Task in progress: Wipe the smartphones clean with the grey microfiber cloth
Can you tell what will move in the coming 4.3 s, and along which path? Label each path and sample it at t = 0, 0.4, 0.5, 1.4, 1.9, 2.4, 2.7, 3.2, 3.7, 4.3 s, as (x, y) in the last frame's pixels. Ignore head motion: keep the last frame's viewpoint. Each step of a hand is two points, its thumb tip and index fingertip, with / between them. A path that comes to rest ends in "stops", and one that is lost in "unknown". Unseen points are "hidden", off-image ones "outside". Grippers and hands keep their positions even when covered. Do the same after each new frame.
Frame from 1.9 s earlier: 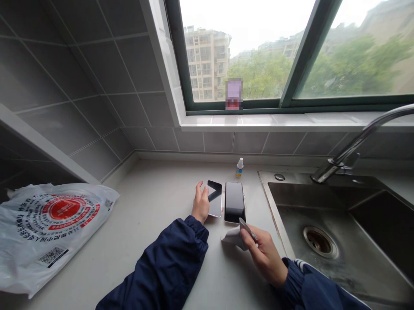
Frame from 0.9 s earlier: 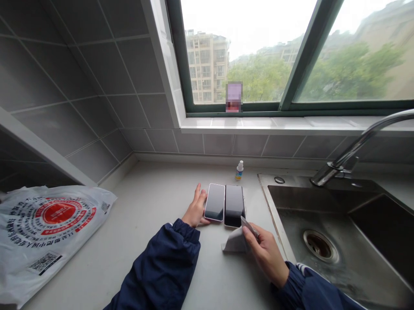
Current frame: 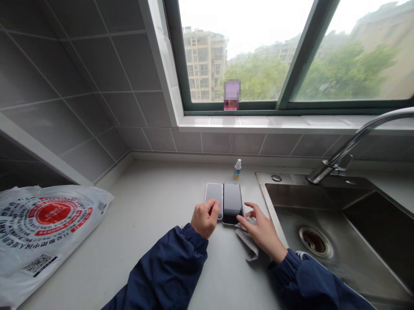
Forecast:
large black smartphone: (232, 203) (233, 204) (233, 203) (232, 203) (232, 200) (224, 213) (227, 220) (233, 232) (230, 227) (230, 227)
grey microfiber cloth: (247, 240) (247, 237) (248, 237) (249, 239) (253, 247) (254, 266) (259, 249) (263, 207) (241, 219) (235, 213)
left hand: (219, 204)/(217, 215) (230, 217)/(219, 229) (229, 215)/(220, 229) (217, 205)/(221, 229) (212, 199)/(215, 191) (210, 197)/(231, 197) (213, 202)/(236, 203) (223, 212)/(246, 217) (221, 209)/(239, 210) (223, 211)/(236, 204)
right hand: (240, 216)/(245, 204) (238, 214)/(242, 204) (239, 213)/(241, 207) (236, 215)/(236, 213) (241, 215)/(236, 209) (235, 232)/(230, 226) (247, 226)/(244, 227) (271, 199)/(273, 200) (245, 241)/(238, 232) (238, 233)/(235, 209)

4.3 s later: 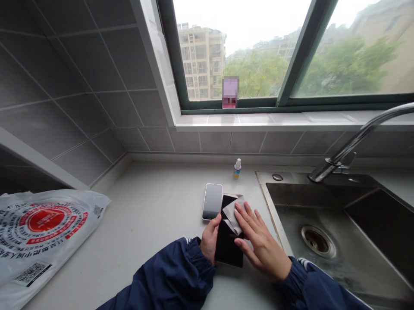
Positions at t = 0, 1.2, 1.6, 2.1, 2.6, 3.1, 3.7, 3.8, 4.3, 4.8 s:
large black smartphone: (230, 231) (234, 250) (233, 243) (232, 242) (231, 237) (230, 232) (231, 234) (231, 233) (231, 239) (235, 249)
grey microfiber cloth: (235, 215) (239, 224) (236, 217) (238, 221) (238, 226) (233, 211) (234, 215) (234, 216) (236, 224) (239, 225)
left hand: (222, 214)/(236, 206) (233, 222)/(244, 211) (229, 218)/(241, 213) (228, 219)/(239, 215) unknown
right hand: (239, 237)/(235, 212) (236, 239)/(233, 214) (243, 236)/(233, 229) (242, 234)/(239, 229) (248, 228)/(250, 234) (255, 227)/(249, 216) (249, 232)/(244, 230) (247, 244)/(243, 241) (236, 249)/(225, 226) (235, 239)/(234, 210)

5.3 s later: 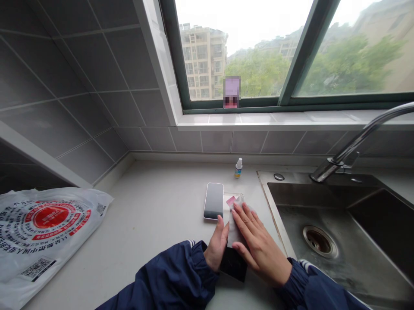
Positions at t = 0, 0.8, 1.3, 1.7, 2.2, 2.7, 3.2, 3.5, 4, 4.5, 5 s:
large black smartphone: (236, 250) (225, 222) (221, 219) (233, 232) (237, 250) (231, 229) (221, 220) (224, 225) (228, 235) (224, 227) (228, 237)
grey microfiber cloth: (239, 226) (226, 233) (223, 234) (230, 232) (242, 225) (231, 234) (227, 229) (233, 232) (232, 234) (231, 236) (244, 222)
left hand: (222, 214)/(246, 211) (198, 204)/(220, 199) (196, 202)/(221, 198) (208, 210)/(239, 210) (228, 218)/(243, 208) (212, 206)/(236, 205) (210, 203)/(225, 196) (214, 205)/(229, 195) (217, 208)/(234, 200) (212, 203)/(232, 199) (216, 208)/(235, 202)
right hand: (234, 243)/(233, 213) (222, 293)/(210, 248) (222, 289)/(209, 252) (227, 262)/(219, 230) (237, 237)/(236, 210) (224, 269)/(218, 231) (225, 276)/(215, 241) (232, 274)/(224, 230) unknown

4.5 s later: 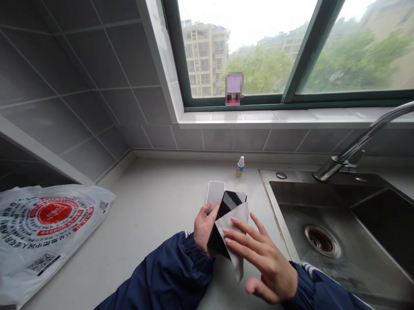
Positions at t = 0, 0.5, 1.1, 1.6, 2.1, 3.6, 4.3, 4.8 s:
large black smartphone: (226, 225) (230, 235) (229, 226) (231, 240) (233, 242) (229, 225) (231, 228) (236, 249)
grey microfiber cloth: (233, 234) (247, 221) (233, 226) (243, 222) (242, 226) (229, 231) (231, 233) (242, 223)
left hand: (214, 201)/(234, 197) (218, 206)/(237, 200) (215, 203)/(231, 197) (219, 208)/(238, 202) (221, 210)/(243, 208) (209, 201)/(229, 198) (211, 202)/(233, 200) (222, 211)/(244, 205)
right hand: (246, 295)/(228, 242) (259, 250)/(243, 214) (236, 288)/(222, 242) (238, 251)/(232, 218) (231, 257)/(229, 221) (226, 289)/(216, 239) (230, 273)/(219, 237) (235, 246)/(235, 213)

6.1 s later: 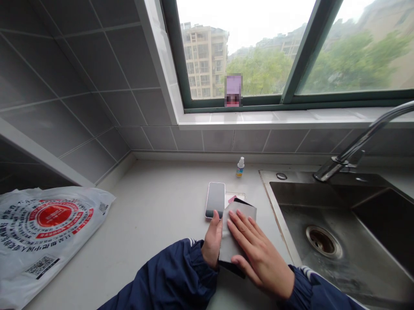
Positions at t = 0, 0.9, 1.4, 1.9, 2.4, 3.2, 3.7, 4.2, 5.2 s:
large black smartphone: (236, 239) (233, 228) (234, 231) (237, 250) (236, 247) (236, 246) (234, 229) (236, 251) (230, 224)
grey microfiber cloth: (237, 231) (231, 233) (231, 240) (243, 224) (239, 228) (239, 228) (233, 237) (244, 225) (230, 238)
left hand: (217, 210)/(240, 206) (212, 205)/(232, 199) (215, 206)/(234, 200) (227, 216)/(243, 209) (222, 210)/(241, 208) (222, 210)/(244, 208) (214, 207)/(233, 202) (229, 220)/(243, 209) (210, 204)/(227, 201)
right hand: (232, 258)/(228, 223) (231, 265)/(223, 232) (229, 268)/(221, 233) (238, 241)/(235, 214) (237, 246)/(230, 219) (237, 246)/(229, 221) (230, 274)/(218, 244) (241, 237)/(240, 210) (228, 282)/(215, 247)

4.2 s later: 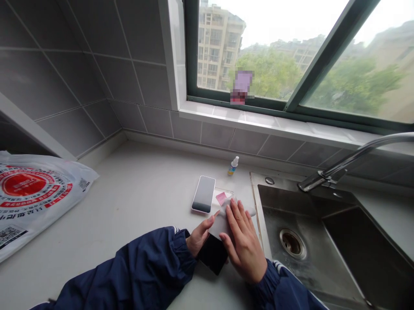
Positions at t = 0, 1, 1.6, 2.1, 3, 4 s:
large black smartphone: (217, 245) (215, 218) (210, 211) (215, 220) (223, 235) (222, 251)
grey microfiber cloth: (228, 221) (213, 231) (210, 226) (214, 231) (222, 230) (233, 221)
left hand: (215, 215)/(230, 207) (199, 198)/(215, 197) (193, 194)/(211, 191) (201, 204)/(212, 201) (209, 210)/(229, 206) (224, 230)/(233, 208)
right hand: (224, 233)/(227, 208) (204, 272)/(198, 239) (213, 253)/(202, 239) (206, 257)/(198, 247) (216, 244)/(212, 221) (229, 228)/(232, 205)

